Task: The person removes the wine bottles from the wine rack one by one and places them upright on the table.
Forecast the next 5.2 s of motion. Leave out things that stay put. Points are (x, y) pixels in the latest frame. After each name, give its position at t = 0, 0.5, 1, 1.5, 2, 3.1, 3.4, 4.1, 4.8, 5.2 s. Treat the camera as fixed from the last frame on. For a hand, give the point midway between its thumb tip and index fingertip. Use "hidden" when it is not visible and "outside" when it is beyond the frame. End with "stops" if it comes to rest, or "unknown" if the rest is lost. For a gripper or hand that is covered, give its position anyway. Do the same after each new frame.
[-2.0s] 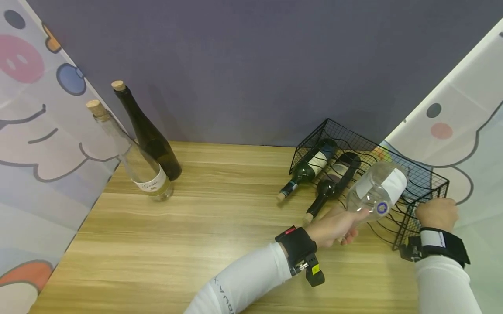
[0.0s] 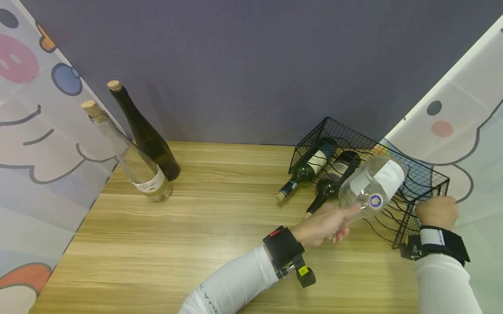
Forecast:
wide clear glass bottle with round blue sticker: (368, 189) (361, 182) (345, 174) (331, 167) (310, 160) (277, 144) (264, 141) (230, 144) (227, 158) (227, 164)
left hand: (360, 221) (353, 213) (338, 204) (321, 197) (301, 189) (268, 173) (256, 169) (227, 167) (224, 180) (224, 183)

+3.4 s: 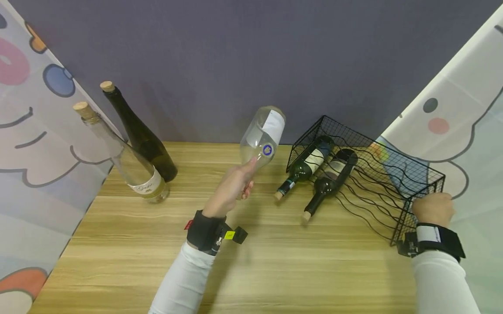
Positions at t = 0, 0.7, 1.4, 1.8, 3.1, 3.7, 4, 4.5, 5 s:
wide clear glass bottle with round blue sticker: (261, 141) (227, 144) (224, 158) (224, 164) (228, 170) (226, 166) (225, 167) (227, 169) (232, 172)
left hand: (253, 169) (224, 168) (221, 181) (221, 184) (216, 184) (209, 166) (208, 156) (213, 162) (231, 172)

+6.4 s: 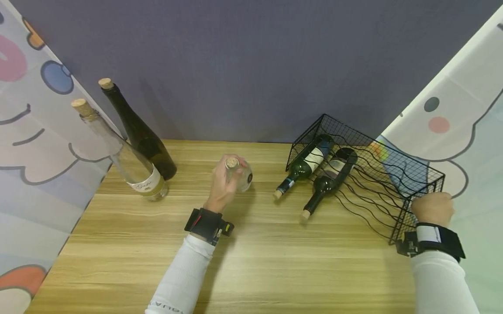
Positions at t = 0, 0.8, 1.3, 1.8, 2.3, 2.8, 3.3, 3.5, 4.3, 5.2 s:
wide clear glass bottle with round blue sticker: (238, 174) (240, 185) (243, 190) (244, 190) (243, 191) (239, 189) (235, 189) (229, 188) (215, 187) (196, 187)
left hand: (240, 167) (242, 168) (252, 170) (249, 170) (248, 171) (244, 171) (237, 169) (231, 168) (214, 166) (190, 164)

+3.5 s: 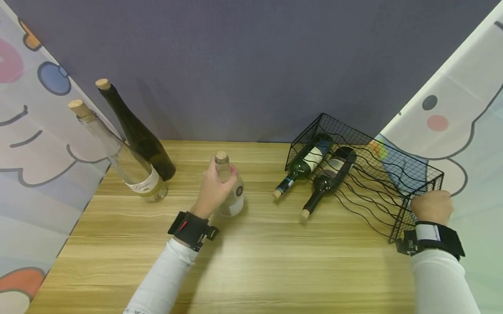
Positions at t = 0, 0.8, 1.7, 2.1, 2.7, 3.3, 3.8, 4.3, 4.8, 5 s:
wide clear glass bottle with round blue sticker: (228, 188) (214, 188) (195, 187) (187, 188) (171, 194) (160, 196) (151, 198) stops
left hand: (230, 168) (213, 166) (189, 164) (178, 165) (161, 170) (147, 170) (134, 172) stops

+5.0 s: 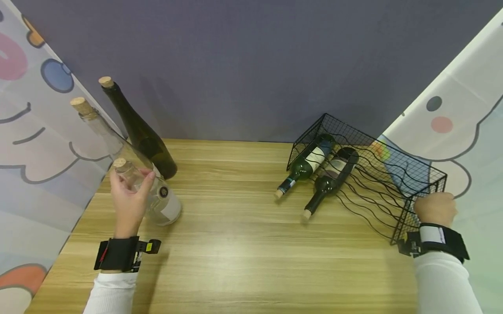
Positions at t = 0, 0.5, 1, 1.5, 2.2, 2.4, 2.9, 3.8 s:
left hand: (134, 168) (80, 169) (182, 166) (292, 184) (321, 186) (321, 185) (321, 203) (320, 202)

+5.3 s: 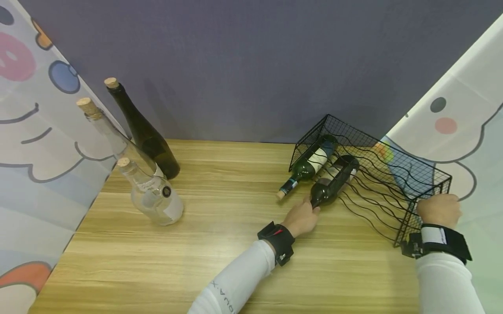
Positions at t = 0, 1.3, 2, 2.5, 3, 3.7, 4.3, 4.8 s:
dark wine bottle with brownish label: (332, 183) (325, 191) (323, 193) (319, 195) (315, 197) (311, 198) (307, 201) (301, 203)
left hand: (316, 205) (311, 222) (309, 224) (303, 226) (294, 227) (285, 225) (279, 228) (270, 229)

